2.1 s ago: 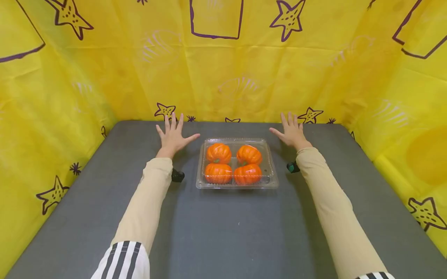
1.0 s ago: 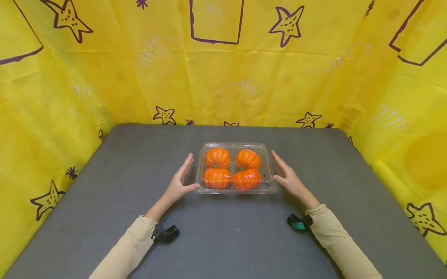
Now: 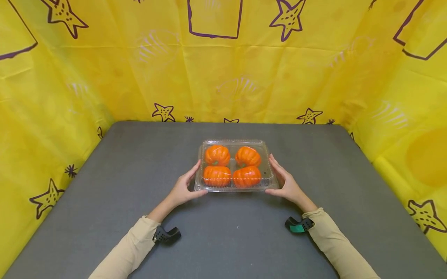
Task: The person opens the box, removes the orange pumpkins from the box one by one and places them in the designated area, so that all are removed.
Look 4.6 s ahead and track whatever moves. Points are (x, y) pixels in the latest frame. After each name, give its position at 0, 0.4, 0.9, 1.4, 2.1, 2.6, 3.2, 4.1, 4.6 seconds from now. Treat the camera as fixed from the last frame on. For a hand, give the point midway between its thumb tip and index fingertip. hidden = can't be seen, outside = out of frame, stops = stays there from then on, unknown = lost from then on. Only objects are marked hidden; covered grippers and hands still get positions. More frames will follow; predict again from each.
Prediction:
clear plastic clamshell box: (235, 166) (234, 165) (235, 164) (235, 164) (236, 161) (236, 153) (235, 151) (235, 155) (235, 158)
right hand: (266, 177) (265, 178) (266, 178) (266, 177) (269, 164) (270, 140) (264, 135) (263, 141) (264, 143)

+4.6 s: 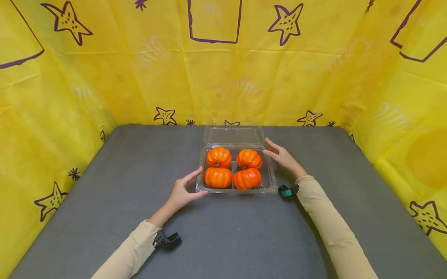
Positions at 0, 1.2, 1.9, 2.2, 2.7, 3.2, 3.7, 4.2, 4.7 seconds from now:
small orange pumpkin: (247, 179) (247, 179) (246, 178) (245, 177) (246, 176) (249, 174) (252, 171) (253, 169) (258, 167)
right hand: (264, 145) (254, 177) (250, 182) (249, 181) (251, 178) (255, 176) (259, 175) (258, 169) (264, 167)

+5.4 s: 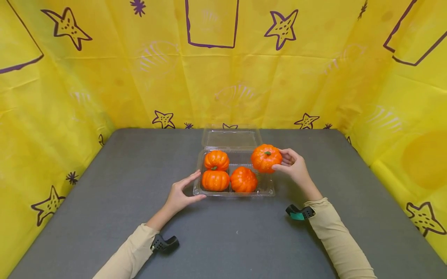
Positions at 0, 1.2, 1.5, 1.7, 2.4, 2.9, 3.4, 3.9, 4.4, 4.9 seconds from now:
small orange pumpkin: (266, 158) (282, 154) (283, 156) (283, 158) stops
right hand: (274, 160) (288, 154) (289, 156) (288, 158) (289, 159) (292, 153) (288, 148) (273, 154) (261, 162) (249, 176)

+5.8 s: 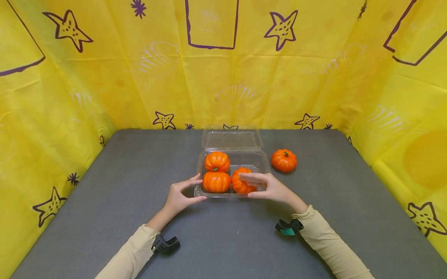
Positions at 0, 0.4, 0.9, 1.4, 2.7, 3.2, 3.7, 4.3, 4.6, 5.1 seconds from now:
small orange pumpkin: (244, 181) (244, 180) (245, 175) (248, 171) (248, 173) (249, 170) (253, 167) (266, 158) (273, 155) (287, 150)
right hand: (242, 187) (242, 186) (241, 182) (245, 177) (252, 174) (254, 170) (258, 168) (271, 157) (279, 155) (293, 150)

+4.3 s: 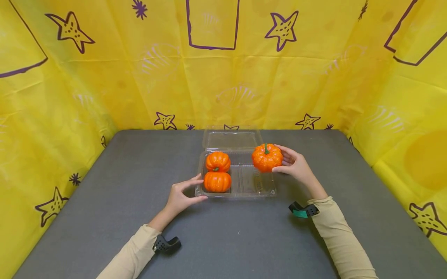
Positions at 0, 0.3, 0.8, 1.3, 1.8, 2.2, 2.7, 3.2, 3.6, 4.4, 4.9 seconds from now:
small orange pumpkin: (267, 158) (274, 155) (288, 150) (299, 147) (312, 150) (313, 155) (313, 160) (312, 162) stops
right hand: (272, 157) (280, 155) (294, 150) (306, 149) (319, 153) (320, 160) (319, 163) (317, 165) (319, 164) (312, 142) (261, 147)

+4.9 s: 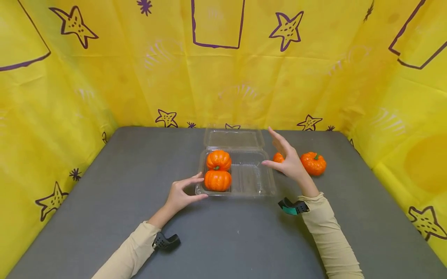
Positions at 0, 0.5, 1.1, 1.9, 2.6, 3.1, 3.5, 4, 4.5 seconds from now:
small orange pumpkin: (218, 181) (218, 181) (218, 181) (219, 177) (221, 178) (221, 177) (222, 176) (224, 170) (229, 167)
right hand: (264, 147) (228, 162) (211, 180) (217, 182) (220, 182) (221, 179) (224, 177) (230, 172) (236, 168)

